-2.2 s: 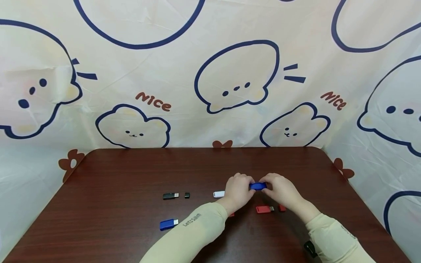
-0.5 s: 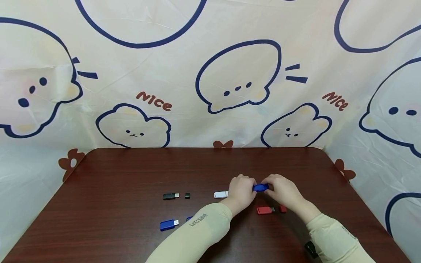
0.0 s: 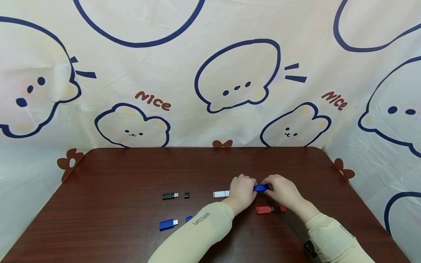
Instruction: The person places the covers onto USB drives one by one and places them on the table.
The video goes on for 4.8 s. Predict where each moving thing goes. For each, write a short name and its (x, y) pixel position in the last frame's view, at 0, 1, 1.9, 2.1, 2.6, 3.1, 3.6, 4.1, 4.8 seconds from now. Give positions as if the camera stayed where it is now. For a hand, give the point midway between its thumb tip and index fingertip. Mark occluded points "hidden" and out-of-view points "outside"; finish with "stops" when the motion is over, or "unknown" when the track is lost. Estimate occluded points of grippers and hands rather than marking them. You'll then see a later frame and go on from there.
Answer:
left hand: (252, 190) (252, 193) (251, 193) (251, 194) (251, 194) (251, 192) (259, 198) (259, 213) (256, 212)
right hand: (260, 189) (260, 191) (259, 193) (259, 194) (260, 193) (266, 193) (269, 199) (277, 208) (280, 210)

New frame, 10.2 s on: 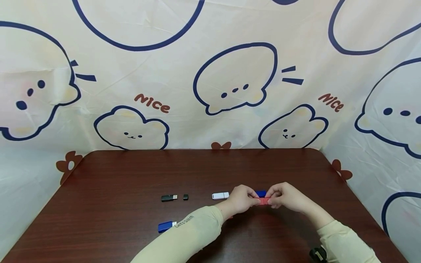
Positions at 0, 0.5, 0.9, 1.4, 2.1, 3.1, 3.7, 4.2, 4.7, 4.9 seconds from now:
left hand: (256, 202) (256, 202) (256, 201) (256, 201) (256, 201) (254, 201) (252, 203) (253, 206) (256, 210) (255, 211)
right hand: (261, 201) (262, 201) (261, 200) (261, 200) (260, 200) (261, 200) (262, 202) (263, 205) (264, 209) (264, 210)

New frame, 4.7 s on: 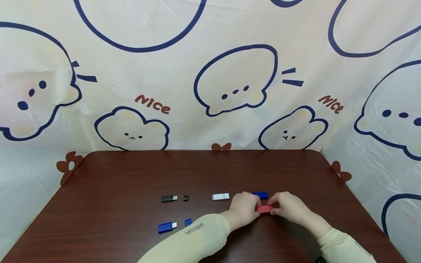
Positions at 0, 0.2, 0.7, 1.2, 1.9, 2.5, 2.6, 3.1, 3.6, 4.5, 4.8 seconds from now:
blue USB drive: (167, 228) (167, 228) (167, 228) (167, 228) (167, 228) (167, 228) (167, 228) (167, 228) (169, 225) (169, 225) (172, 219)
left hand: (255, 211) (255, 212) (254, 211) (253, 212) (250, 204) (198, 191) (190, 194) (167, 228) (164, 229) (165, 228) (169, 224)
right hand: (264, 210) (264, 212) (264, 212) (265, 212) (263, 207) (231, 194) (222, 197) (193, 218) (185, 226) (186, 224) (186, 220)

